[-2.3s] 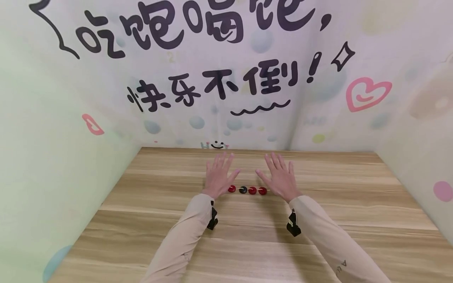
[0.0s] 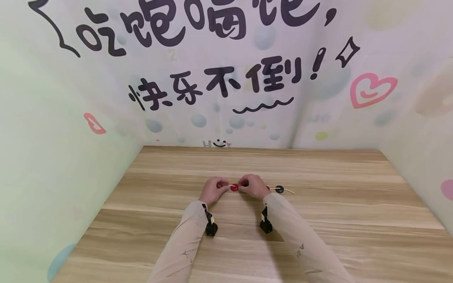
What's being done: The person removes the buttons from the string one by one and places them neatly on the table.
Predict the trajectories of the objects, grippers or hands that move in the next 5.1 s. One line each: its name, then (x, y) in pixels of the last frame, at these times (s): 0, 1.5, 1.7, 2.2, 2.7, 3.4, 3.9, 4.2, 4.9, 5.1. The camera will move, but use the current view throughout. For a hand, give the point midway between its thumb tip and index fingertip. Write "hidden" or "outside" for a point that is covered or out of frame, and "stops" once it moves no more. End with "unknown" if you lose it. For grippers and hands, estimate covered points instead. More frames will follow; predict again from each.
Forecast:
red button: (234, 187) (235, 185) (235, 184) (234, 181) (234, 180) (234, 179) (235, 179) (231, 179) (219, 177) (215, 177)
yellow string: (273, 189) (231, 183) (230, 182) (231, 180) (232, 180) (238, 180) (239, 180) stops
left hand: (229, 185) (228, 182) (228, 182) (228, 179) (229, 181) (234, 179) (235, 179) (232, 180) (220, 178) (216, 178)

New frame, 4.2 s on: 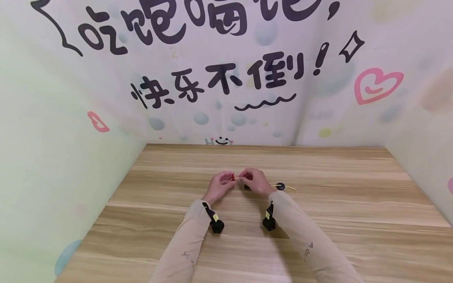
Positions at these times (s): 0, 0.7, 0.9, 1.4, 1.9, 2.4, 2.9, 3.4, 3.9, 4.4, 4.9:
red button: (233, 177) (221, 175) (217, 175) (214, 179) stops
left hand: (233, 178) (222, 176) (218, 175) (217, 179) (217, 180) (218, 177) (236, 177) (238, 177) (236, 178) (239, 179) (243, 181)

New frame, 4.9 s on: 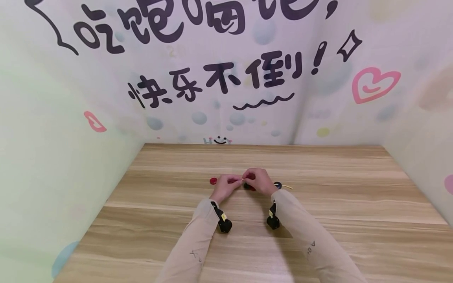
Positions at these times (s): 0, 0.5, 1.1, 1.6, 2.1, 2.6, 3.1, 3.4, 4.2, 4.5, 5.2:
right hand: (242, 180) (246, 181) (246, 184) (247, 185) (247, 187) (249, 186) (249, 187) (250, 186) (247, 186) (249, 186) (248, 182)

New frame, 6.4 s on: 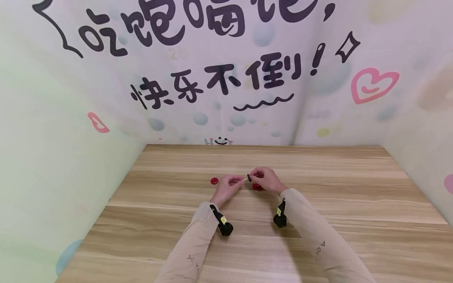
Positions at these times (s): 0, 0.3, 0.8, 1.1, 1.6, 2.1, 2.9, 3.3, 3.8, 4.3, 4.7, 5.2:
black button: (249, 178) (247, 178) (246, 179) (243, 179) (229, 174) (212, 175) (206, 180) stops
left hand: (242, 179) (246, 178) (246, 180) (243, 178) (229, 174) (213, 176) (207, 180) (209, 178) (242, 181) (244, 182) (240, 181) (246, 180)

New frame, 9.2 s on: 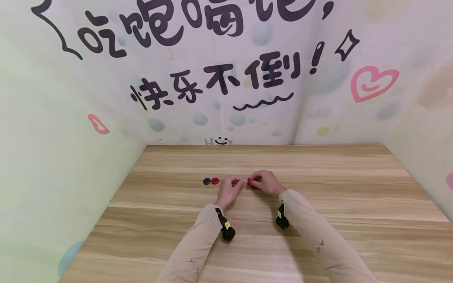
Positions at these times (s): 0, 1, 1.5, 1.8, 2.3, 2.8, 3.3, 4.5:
red button: (249, 182) (247, 180) (247, 181) (240, 180) (223, 174) (206, 175) (197, 180) (200, 181)
left hand: (243, 181) (245, 180) (249, 181) (242, 180) (224, 176) (207, 175) (199, 180) (198, 177)

